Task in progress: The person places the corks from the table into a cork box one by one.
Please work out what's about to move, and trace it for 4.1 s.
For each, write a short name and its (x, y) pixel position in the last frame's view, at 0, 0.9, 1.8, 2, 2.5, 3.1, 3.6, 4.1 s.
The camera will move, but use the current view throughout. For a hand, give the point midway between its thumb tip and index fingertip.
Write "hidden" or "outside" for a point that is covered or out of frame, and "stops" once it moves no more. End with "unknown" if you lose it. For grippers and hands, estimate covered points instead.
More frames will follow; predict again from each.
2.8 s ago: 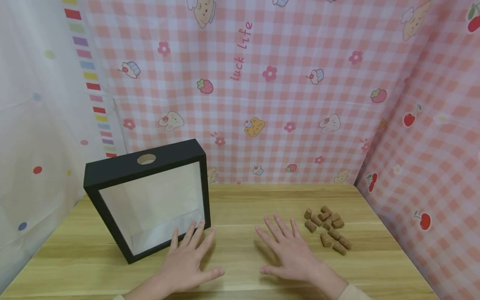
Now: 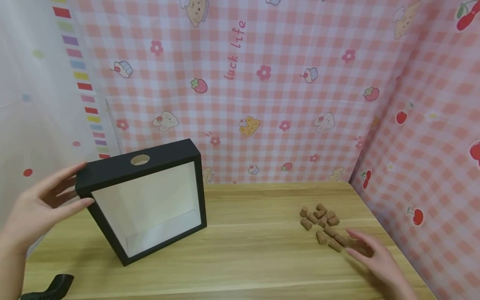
black cork box with clear front: (145, 202) (176, 197) (213, 196) (219, 196) (230, 195) stops
brown cork: (341, 240) (340, 240) (343, 238) (346, 236) (337, 212) (311, 174) (280, 150) (246, 150)
left hand: (94, 181) (130, 175) (171, 168) (177, 166) (188, 163) stops
right hand: (340, 235) (336, 232) (340, 231) (342, 228) (335, 208) (312, 171) (283, 150) (249, 148)

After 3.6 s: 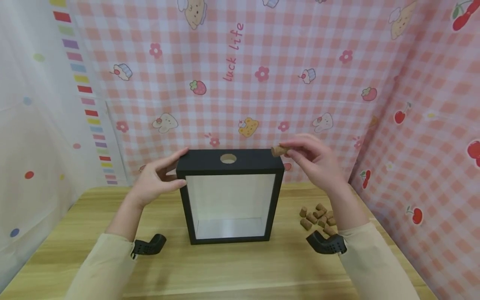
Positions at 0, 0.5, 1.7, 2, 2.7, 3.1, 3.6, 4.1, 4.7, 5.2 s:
brown cork: (278, 151) (245, 150) (235, 230) stops
right hand: (282, 150) (247, 149) (249, 149) (271, 159) (311, 188) (324, 207) (330, 227) (329, 236) stops

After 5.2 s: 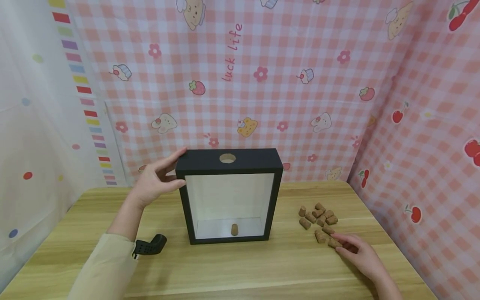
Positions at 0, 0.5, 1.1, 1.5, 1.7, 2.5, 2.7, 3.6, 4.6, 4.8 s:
brown cork: (334, 243) (337, 235) (326, 210) (317, 192) (314, 181) (270, 155) (254, 154) (227, 154) (206, 233) (206, 233)
right hand: (329, 236) (332, 228) (323, 206) (314, 189) (311, 179) (270, 154) (256, 153) (229, 151) (252, 143) (269, 143)

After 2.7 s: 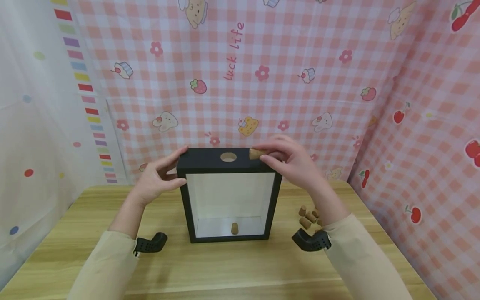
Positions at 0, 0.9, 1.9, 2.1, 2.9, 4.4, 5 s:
brown cork: (256, 153) (228, 153) (207, 232) stops
right hand: (257, 153) (230, 150) (254, 142) (270, 143) (308, 166) (326, 221) (324, 224)

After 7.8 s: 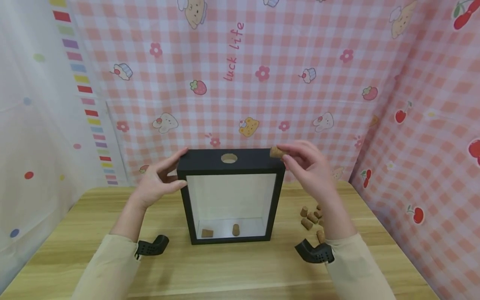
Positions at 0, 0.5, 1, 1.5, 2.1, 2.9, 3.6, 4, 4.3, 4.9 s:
brown cork: (277, 152) (241, 153) (230, 155) (225, 232) stops
right hand: (278, 153) (244, 152) (231, 152) (237, 146) (281, 149) (319, 183) (324, 213) (320, 224) (316, 228) (314, 230)

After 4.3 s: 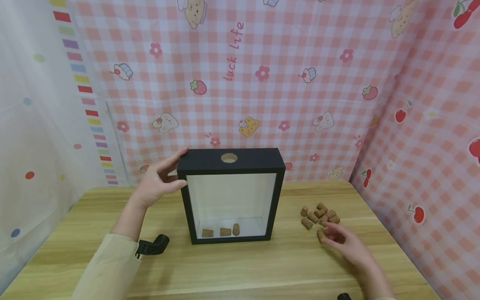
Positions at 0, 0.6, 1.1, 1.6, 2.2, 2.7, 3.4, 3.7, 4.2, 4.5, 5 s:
brown cork: (321, 237) (322, 236) (321, 235) (323, 233) (314, 208) (308, 181) (283, 151) (259, 152) (235, 151) (230, 153) (219, 221)
right hand: (317, 228) (314, 230) (315, 230) (316, 228) (310, 206) (306, 181) (283, 153) (260, 152) (236, 149) (230, 149) (240, 143)

